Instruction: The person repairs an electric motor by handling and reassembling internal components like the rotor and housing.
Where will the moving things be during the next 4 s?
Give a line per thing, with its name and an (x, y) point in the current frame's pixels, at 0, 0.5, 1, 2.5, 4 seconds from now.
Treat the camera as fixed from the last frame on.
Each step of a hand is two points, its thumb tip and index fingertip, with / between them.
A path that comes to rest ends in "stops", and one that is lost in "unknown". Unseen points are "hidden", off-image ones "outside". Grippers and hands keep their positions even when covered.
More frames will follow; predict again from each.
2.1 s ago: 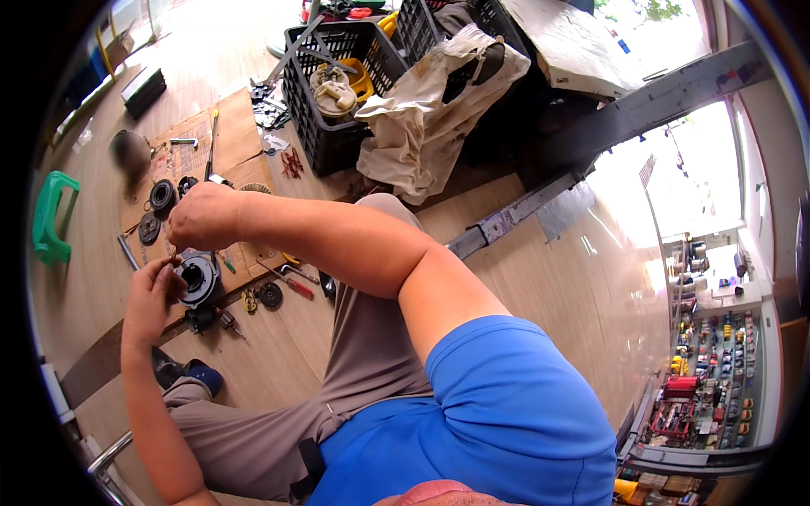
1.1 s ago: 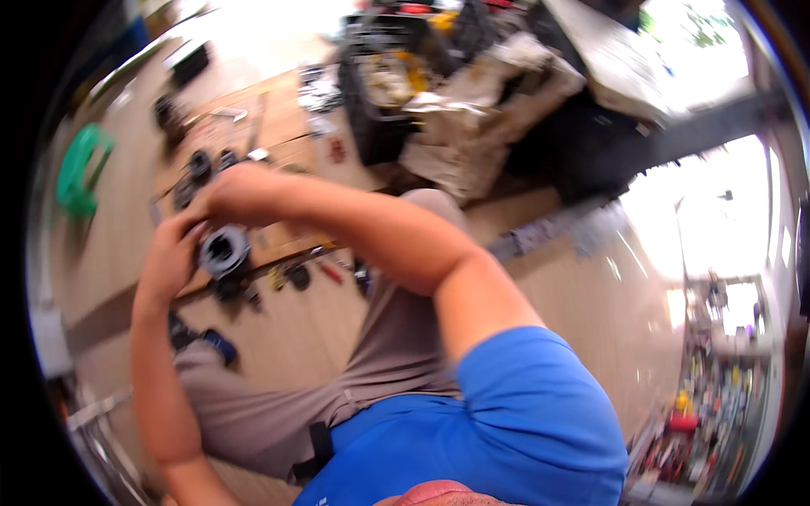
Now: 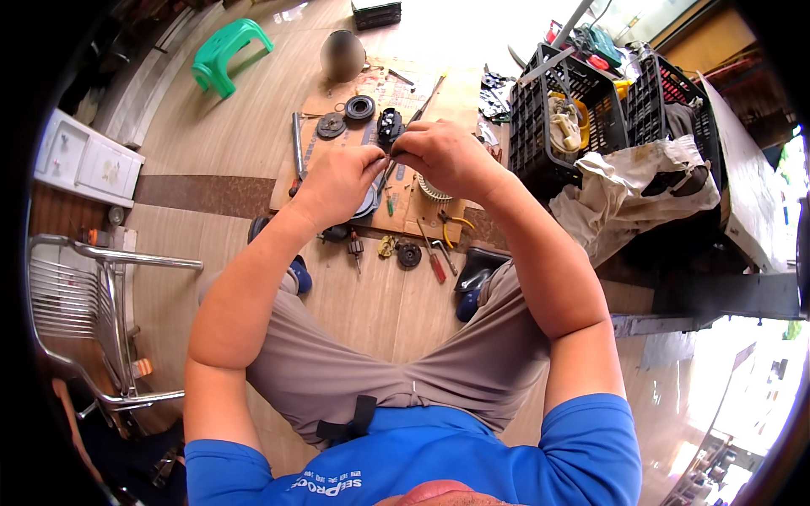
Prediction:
small bundle of copper wire: (389, 154) (386, 138) (370, 133) (356, 136) (399, 157)
left hand: (383, 161)/(382, 161) (377, 137)/(376, 144) (358, 107)/(372, 117) (343, 97)/(354, 115) (396, 166)/(397, 162)
right hand: (402, 159)/(404, 151) (391, 147)/(393, 143) (376, 142)/(372, 142) (367, 165)/(377, 163) (406, 154)/(411, 148)

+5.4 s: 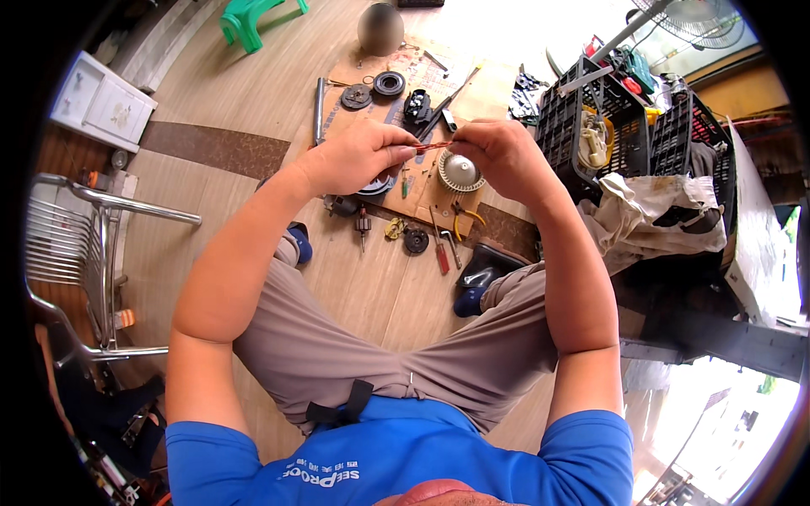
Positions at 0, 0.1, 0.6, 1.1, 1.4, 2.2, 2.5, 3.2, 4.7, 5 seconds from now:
small bundle of copper wire: (433, 147) (431, 151) (439, 134) (431, 162) (429, 150) (426, 145) (432, 138) (428, 132) (435, 142) (438, 131)
left hand: (413, 151)/(415, 154) (417, 155)/(416, 165) (424, 137)/(419, 139) (411, 162)/(417, 159) (411, 155)/(417, 155) (412, 132)/(412, 166) (419, 126)/(416, 156) (414, 137)/(410, 119) (423, 147)/(420, 149) (420, 139)/(422, 140)
right hand: (454, 147)/(461, 147) (448, 152)/(460, 152) (448, 139)/(452, 137) (441, 170)/(442, 163) (445, 159)/(447, 152) (460, 153)/(453, 144) (451, 147)/(453, 139) (447, 145)/(448, 141) (449, 145)/(452, 139) (451, 146)/(446, 123)

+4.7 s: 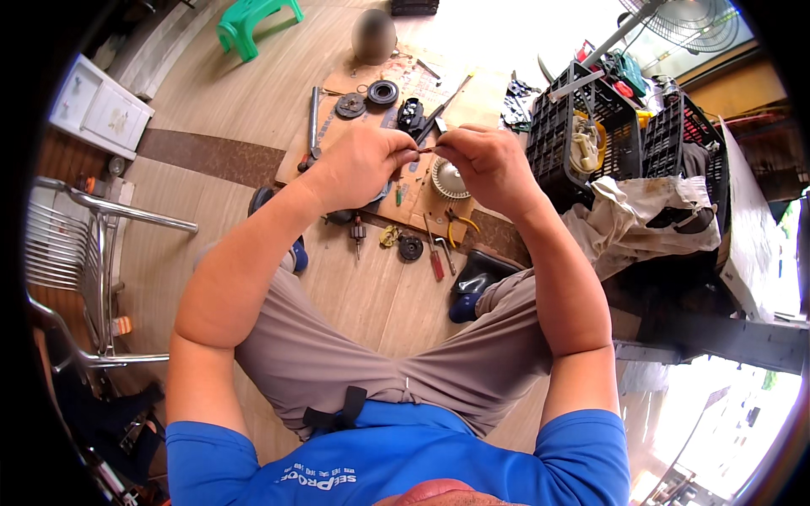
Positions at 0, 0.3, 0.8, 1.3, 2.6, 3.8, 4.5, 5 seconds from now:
small bundle of copper wire: (427, 149) (430, 138) (429, 145) (428, 150) (424, 152) (429, 153) (414, 133) (433, 136)
left hand: (415, 155)/(413, 157) (412, 147)/(414, 148) (412, 148)/(421, 142) (415, 152)/(420, 147) (407, 158)/(410, 166) (416, 158)/(419, 175) (410, 137)/(413, 137) (424, 143)/(424, 160)
right hand: (441, 152)/(443, 147) (442, 153)/(438, 131) (439, 151)/(442, 146) (439, 159)/(440, 145) (442, 159)/(433, 142) (437, 153)/(439, 148) (422, 129)/(419, 138) (437, 134)/(431, 140)

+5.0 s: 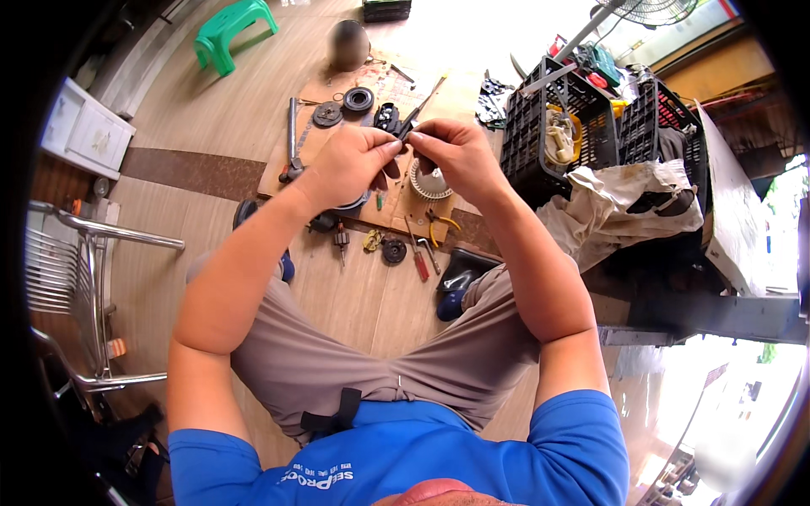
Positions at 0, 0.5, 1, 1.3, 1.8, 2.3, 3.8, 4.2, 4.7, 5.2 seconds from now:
small bundle of copper wire: (408, 138) (405, 134) (404, 143) (387, 139) (391, 137) (396, 132) (409, 134) (412, 127) (410, 129) (416, 124)
left hand: (399, 146)/(401, 162) (397, 143)/(393, 153) (392, 147)/(400, 161) (382, 153)/(389, 162) (382, 141)/(388, 149) (381, 145)/(379, 143) (399, 151)/(405, 164) (389, 144)/(384, 145) (405, 144)/(404, 162) (398, 145)/(411, 155)
right hand: (412, 136)/(406, 142) (415, 125)/(406, 139) (408, 136)/(401, 140) (396, 131)/(390, 137) (399, 124)/(391, 129) (409, 122)/(397, 131) (418, 126)/(406, 132) (421, 122)/(410, 134) (417, 126)/(407, 130) (432, 115)/(420, 121)

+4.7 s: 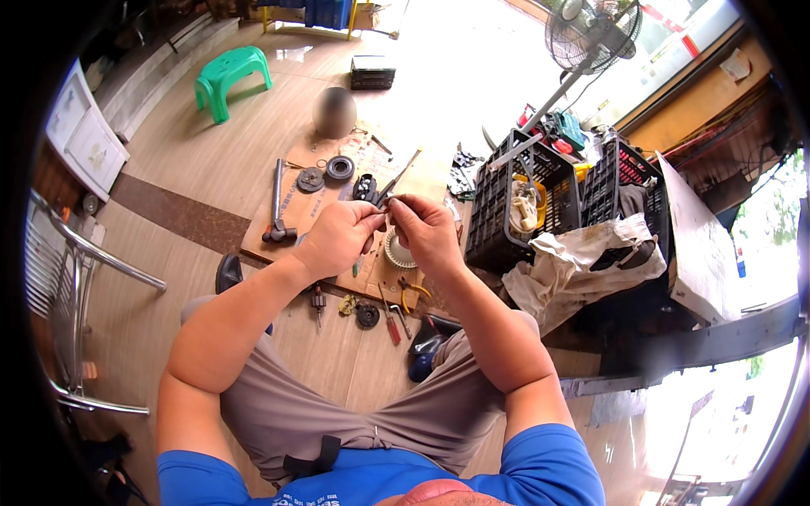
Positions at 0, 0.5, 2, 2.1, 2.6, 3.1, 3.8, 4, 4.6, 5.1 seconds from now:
small bundle of copper wire: (387, 206) (393, 202) (390, 202) (394, 205) (395, 202) (396, 203) (402, 197) (401, 204) stops
left hand: (382, 219)/(381, 235) (376, 220)/(387, 229) (374, 222)/(367, 214) (387, 226)/(385, 220) (377, 218)/(374, 223) (381, 216)/(388, 238) (382, 215)/(380, 214) (380, 219)/(386, 234) (377, 212)/(371, 212) (383, 224)/(383, 239)

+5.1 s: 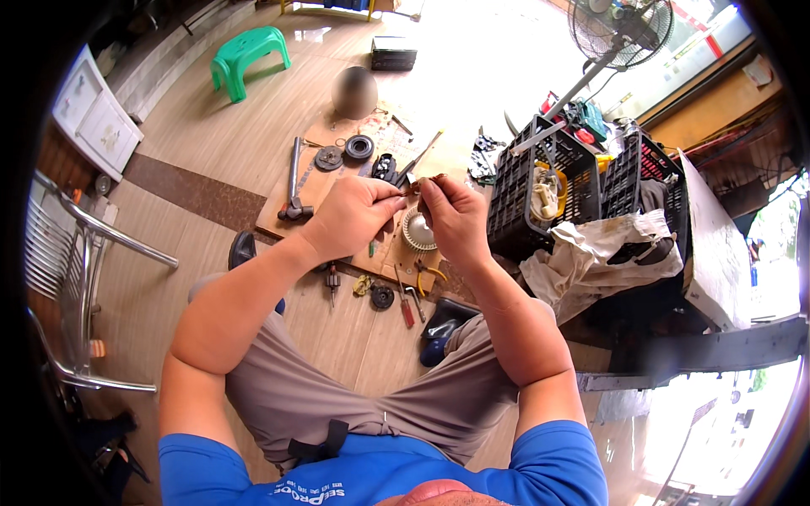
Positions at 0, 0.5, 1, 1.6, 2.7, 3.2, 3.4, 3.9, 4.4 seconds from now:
small bundle of copper wire: (419, 185) (426, 178) (423, 178) (421, 179) (428, 177) (424, 176) (426, 171) (421, 171) (431, 173)
left hand: (404, 203)/(404, 218) (402, 195)/(408, 212) (402, 194)/(399, 189) (396, 196)/(391, 199) (403, 193)/(412, 213) (394, 194)/(391, 191) (412, 196)/(406, 193) (400, 189)/(403, 209) (405, 193)/(402, 198)
right hand: (424, 183)/(412, 189) (426, 181)/(413, 189) (420, 178)/(410, 188) (421, 178)/(412, 191) (427, 179)/(417, 187) (423, 173)/(411, 183) (428, 172)/(415, 179) (419, 184)/(410, 173) (431, 173)/(419, 180)

